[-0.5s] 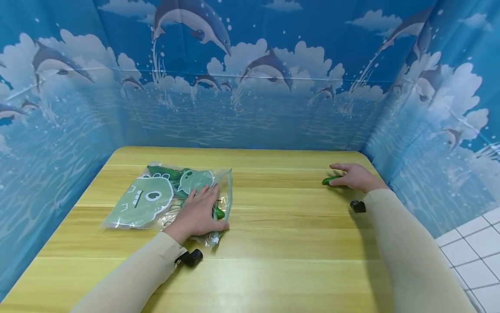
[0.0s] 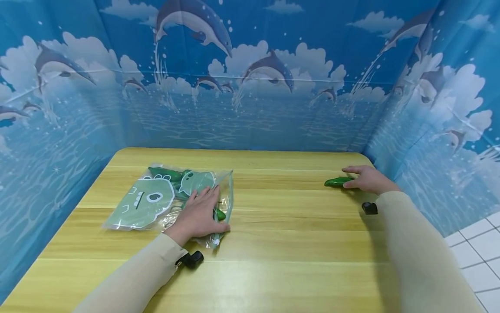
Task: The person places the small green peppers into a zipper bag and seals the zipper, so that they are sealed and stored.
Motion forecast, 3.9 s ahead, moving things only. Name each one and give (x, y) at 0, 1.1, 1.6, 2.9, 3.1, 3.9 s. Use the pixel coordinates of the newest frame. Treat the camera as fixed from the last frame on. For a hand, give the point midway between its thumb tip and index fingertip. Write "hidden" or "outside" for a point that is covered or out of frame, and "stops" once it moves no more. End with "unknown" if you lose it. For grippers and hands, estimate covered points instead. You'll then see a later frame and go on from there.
small green pepper: (339, 183) (340, 181) (341, 181) (340, 181) (338, 181) (295, 174)
right hand: (349, 178) (351, 182) (351, 182) (351, 183) (350, 182) (306, 176)

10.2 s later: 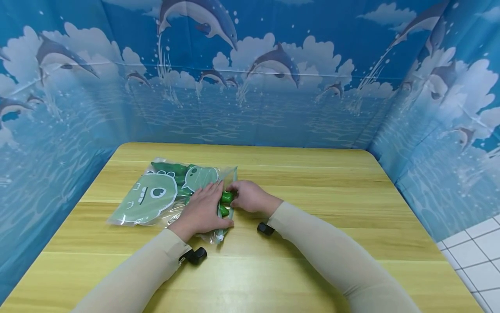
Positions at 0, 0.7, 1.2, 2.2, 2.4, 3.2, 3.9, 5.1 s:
right hand: (236, 198) (236, 199) (239, 203) (240, 202) (237, 203) (235, 203) (235, 202) (248, 194)

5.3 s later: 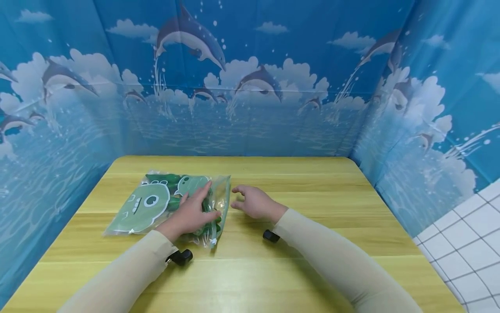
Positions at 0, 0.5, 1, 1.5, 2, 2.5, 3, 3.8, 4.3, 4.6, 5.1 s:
left hand: (223, 196) (222, 192) (223, 195) (218, 212) (213, 228) (212, 240) (214, 241) (212, 241) (211, 233) (211, 227) (212, 217)

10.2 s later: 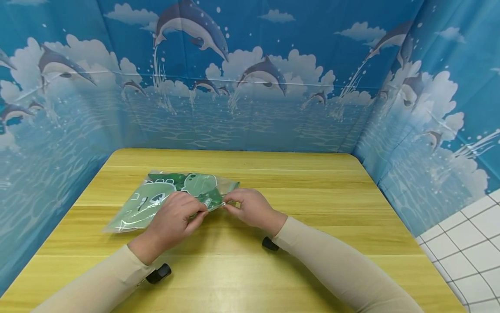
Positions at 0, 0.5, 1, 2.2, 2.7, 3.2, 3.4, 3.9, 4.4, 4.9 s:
right hand: (230, 206) (232, 205) (233, 204) (234, 202) (234, 202) (236, 202) (236, 202) (238, 201) (240, 200) (243, 199)

